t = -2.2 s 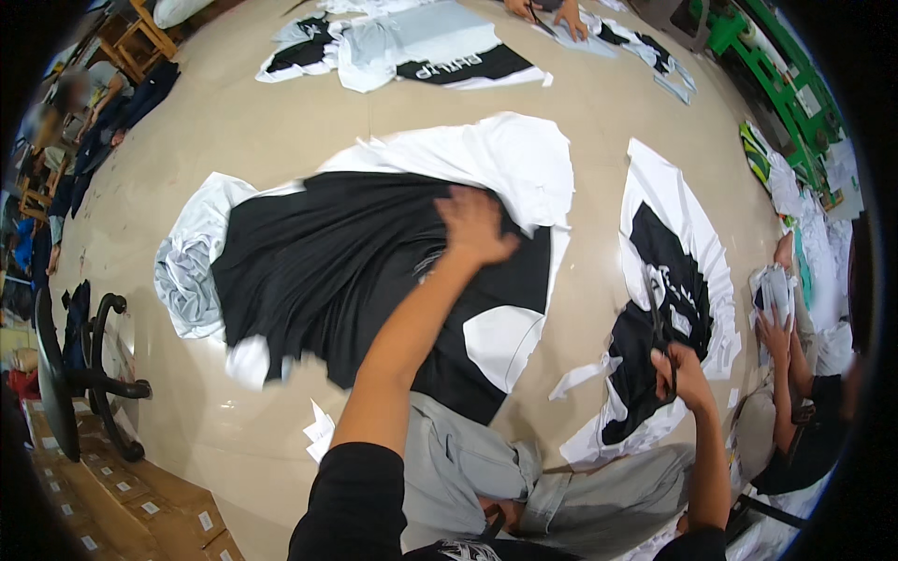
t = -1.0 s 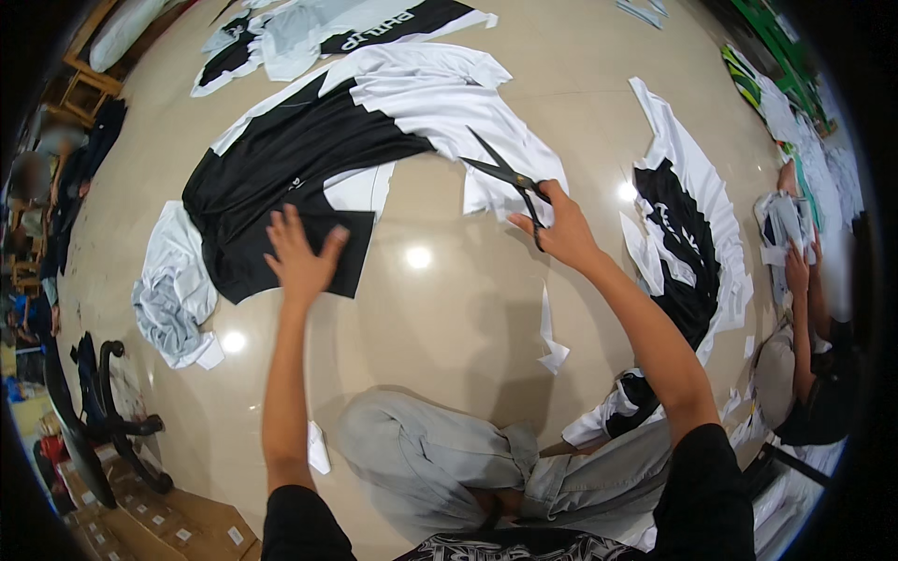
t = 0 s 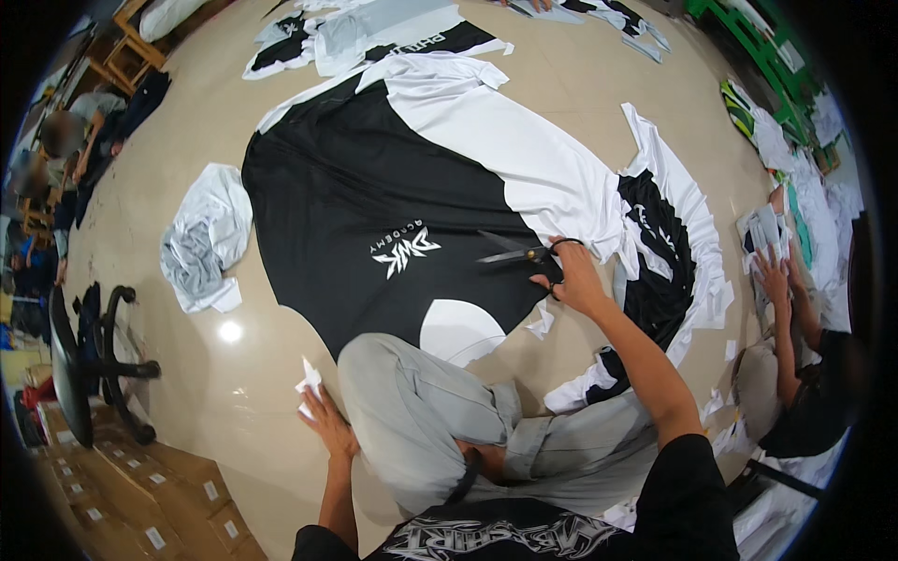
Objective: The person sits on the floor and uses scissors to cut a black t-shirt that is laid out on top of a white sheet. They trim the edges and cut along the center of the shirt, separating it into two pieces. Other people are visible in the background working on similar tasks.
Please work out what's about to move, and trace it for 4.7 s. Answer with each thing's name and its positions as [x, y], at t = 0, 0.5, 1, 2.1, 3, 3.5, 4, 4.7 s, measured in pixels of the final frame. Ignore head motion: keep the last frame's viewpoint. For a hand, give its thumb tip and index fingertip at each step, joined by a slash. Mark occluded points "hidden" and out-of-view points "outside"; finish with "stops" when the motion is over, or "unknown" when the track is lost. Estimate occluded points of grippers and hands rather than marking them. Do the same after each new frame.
black-handled scissors: [533, 254] [517, 316] [564, 381] [529, 364] [525, 368] [528, 365] [533, 359] [528, 348]
left hand: [350, 404]/[320, 379] [348, 403]/[324, 386] [303, 339]/[275, 326] [432, 363]/[416, 292] [493, 406]/[493, 347] stops
right hand: [535, 281]/[553, 249] [515, 339]/[541, 332] [554, 388]/[582, 401] [531, 373]/[544, 395] [516, 382]/[534, 395] [521, 385]/[542, 394] [530, 382]/[556, 386] [521, 368]/[544, 371]

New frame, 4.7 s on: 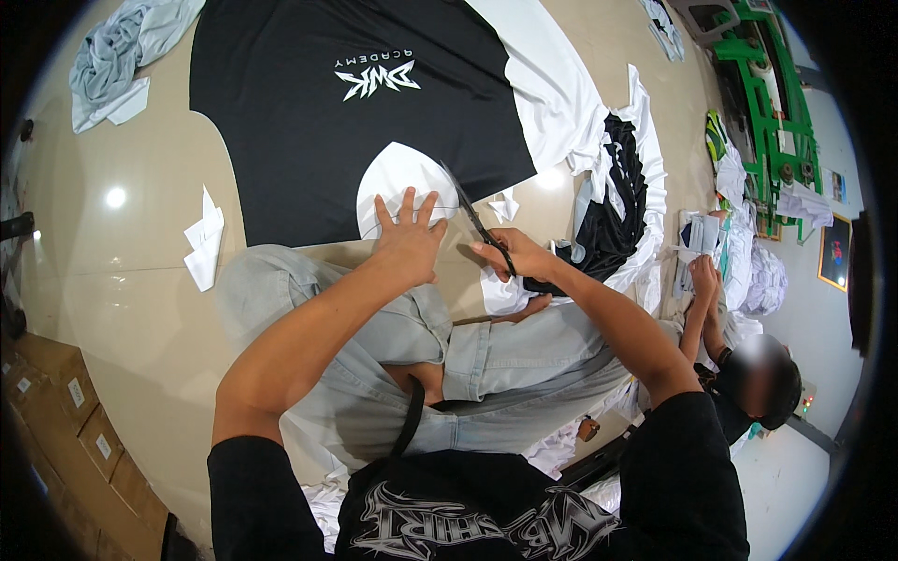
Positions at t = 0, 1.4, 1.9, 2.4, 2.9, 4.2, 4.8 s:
black-handled scissors: [480, 227] [492, 210] [481, 191] [481, 186] [484, 178] [468, 168] [468, 169]
right hand: [471, 247]/[488, 261] [489, 236]/[514, 238] [485, 218]/[510, 218] [487, 214]/[517, 208] [496, 206]/[524, 196] [479, 195]/[508, 184] [480, 194]/[509, 187]

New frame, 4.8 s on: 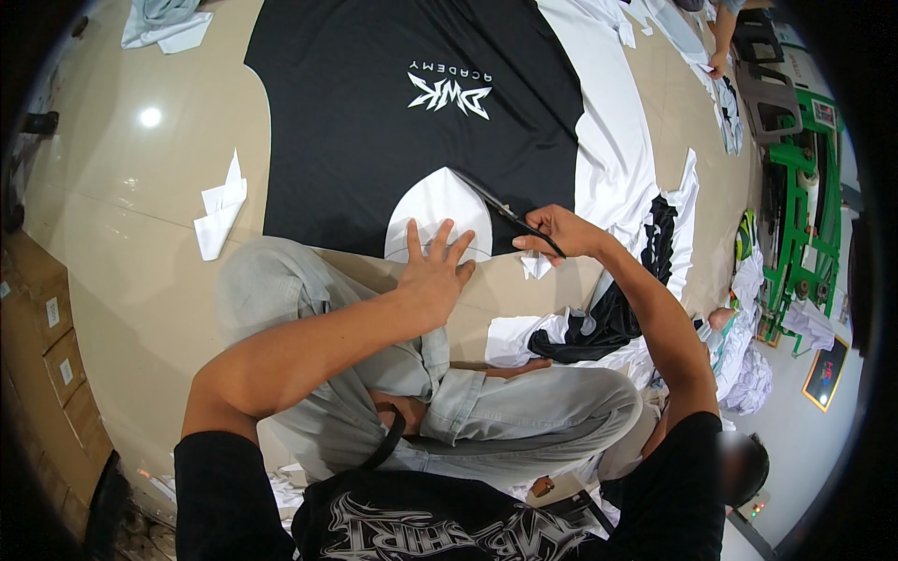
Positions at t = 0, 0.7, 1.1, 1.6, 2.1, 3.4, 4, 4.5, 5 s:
black-handled scissors: [511, 215] [505, 211] [503, 210] [503, 212] [501, 210] [601, 309] [560, 262] [525, 276] [519, 254]
black t-shirt fabric with logo and white border: [435, 63] [435, 63] [435, 63] [435, 63] [435, 63] [455, 30] [505, 13] [479, 17] [479, 17]
white neckline fabric cutout: [441, 209] [441, 209] [441, 209] [441, 209] [441, 209] [441, 209] [525, 174] [540, 178] [540, 178]
right hand: [515, 245]/[545, 245] [508, 240]/[536, 242] [507, 240]/[538, 241] [506, 238]/[532, 245] [503, 238]/[531, 243] [601, 329]/[596, 342] [555, 281]/[567, 301] [526, 292]/[527, 320] [518, 270]/[526, 297]

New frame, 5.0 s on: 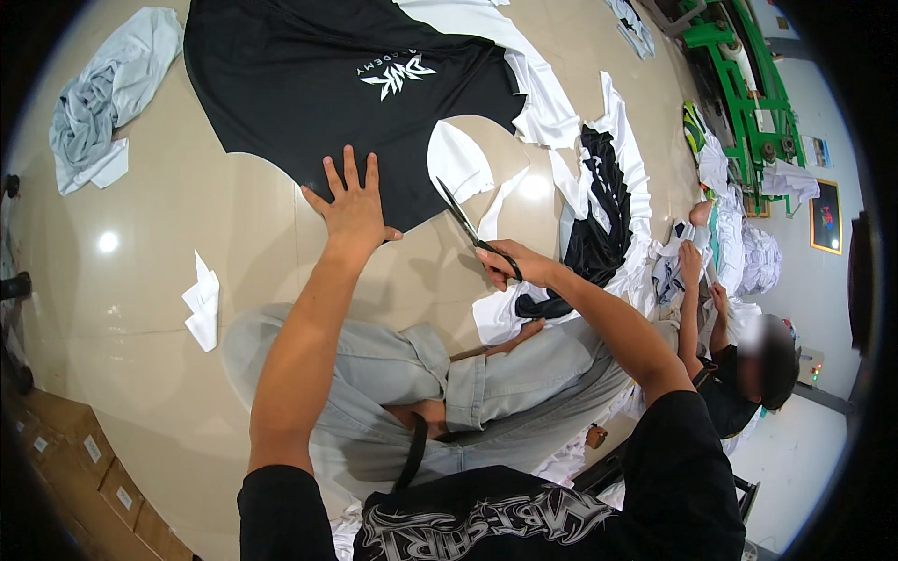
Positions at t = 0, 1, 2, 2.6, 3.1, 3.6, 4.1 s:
black-handled scissors: [473, 237] [467, 244] [448, 234] [435, 224] [427, 202] [423, 195] [419, 190]
right hand: [477, 252]/[496, 273] [469, 261]/[483, 282] [446, 246]/[454, 273] [430, 229]/[435, 263] [423, 205]/[424, 245] [415, 200]/[418, 238] [410, 183]/[411, 224]

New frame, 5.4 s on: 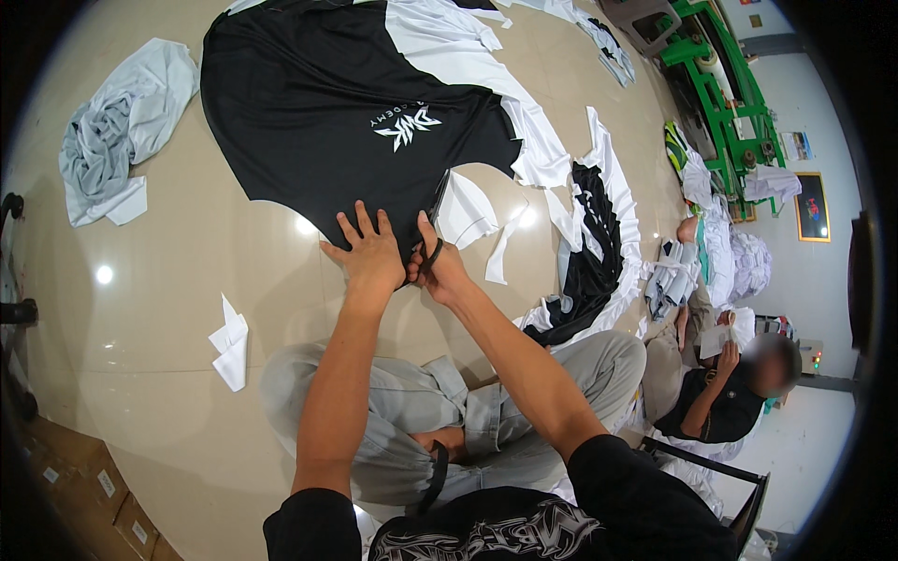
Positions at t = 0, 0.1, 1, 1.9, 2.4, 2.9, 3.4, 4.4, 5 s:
black-handled scissors: [432, 222] [432, 222] [500, 280] [513, 237] [531, 198] [608, 231] [577, 202] [512, 215] [523, 311]
black t-shirt fabric with logo and white border: [362, 91] [362, 91] [362, 91] [334, 128] [327, 133] [364, 153] [353, 159] [293, 187] [320, 248]
white neckline fabric cutout: [466, 212] [466, 212] [505, 260] [542, 271] hidden hidden hidden hidden hidden
left hand: [395, 269]/[374, 213] [396, 269]/[376, 213] [374, 269]/[375, 212] [397, 260]/[372, 190] [333, 103]/[320, 66] [394, 250]/[376, 207] [243, 41]/[228, 25] [267, 330]/[206, 280] [359, 274]/[319, 226]
right hand: [423, 213]/[423, 249] [422, 214]/[421, 249] [498, 268]/[481, 294] [496, 242]/[491, 264] [514, 214]/[538, 218] [602, 212]/[587, 225] [558, 196]/[559, 204] [501, 244]/[523, 230] [515, 321]/[539, 328]

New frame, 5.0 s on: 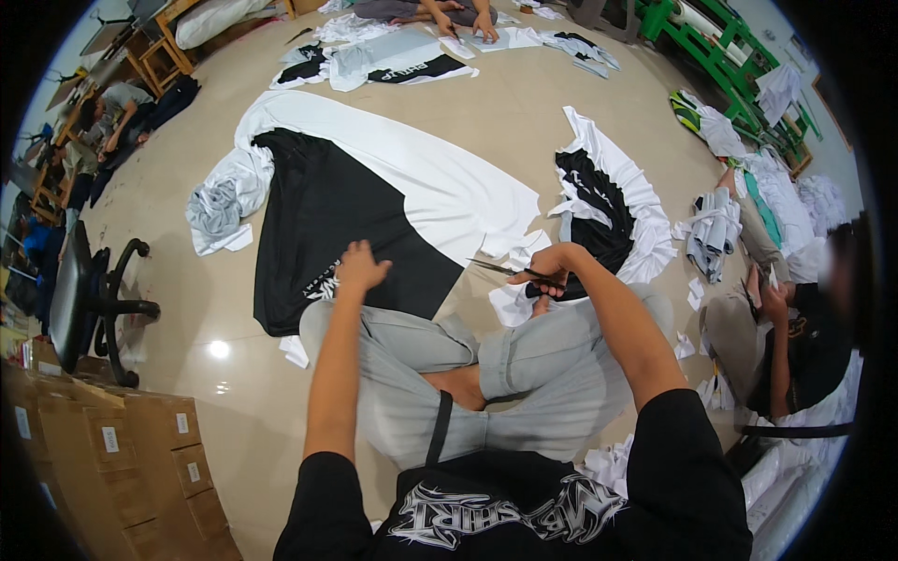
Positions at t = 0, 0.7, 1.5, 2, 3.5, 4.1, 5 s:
black-handled scissors: [516, 273] [501, 286] [495, 282] [497, 283] [474, 278] [463, 274] [446, 263]
left hand: [387, 267]/[359, 241] [443, 312]/[400, 262] unknown
right hand: [508, 281]/[541, 289] [502, 289]/[529, 304] [495, 289]/[518, 299] [497, 291]/[520, 300] [475, 289]/[498, 297] [462, 284]/[486, 292] [441, 271]/[465, 283]

